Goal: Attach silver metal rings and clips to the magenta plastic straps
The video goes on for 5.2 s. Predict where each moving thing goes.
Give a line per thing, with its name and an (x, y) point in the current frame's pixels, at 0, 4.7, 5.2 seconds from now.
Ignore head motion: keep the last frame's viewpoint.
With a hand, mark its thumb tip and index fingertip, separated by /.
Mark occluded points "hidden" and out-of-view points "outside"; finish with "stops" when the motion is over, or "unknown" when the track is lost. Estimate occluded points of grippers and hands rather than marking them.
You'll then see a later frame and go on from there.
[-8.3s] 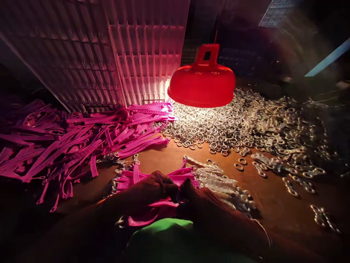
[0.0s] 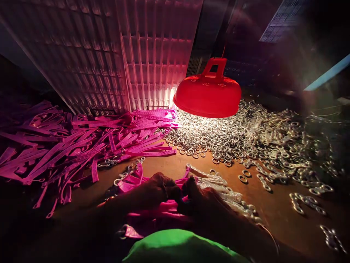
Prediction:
left hand: (185, 192)/(180, 201) (162, 154)/(163, 159) (160, 156)/(161, 161)

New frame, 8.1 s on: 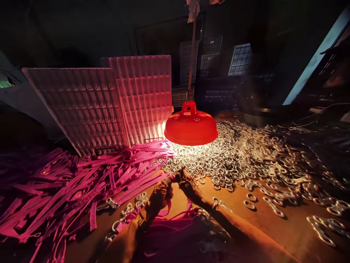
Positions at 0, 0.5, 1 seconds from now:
magenta plastic strap: (168, 203) (167, 203) outside
left hand: (172, 176)/(171, 184) (176, 177)/(173, 185) (194, 245)/(193, 256)

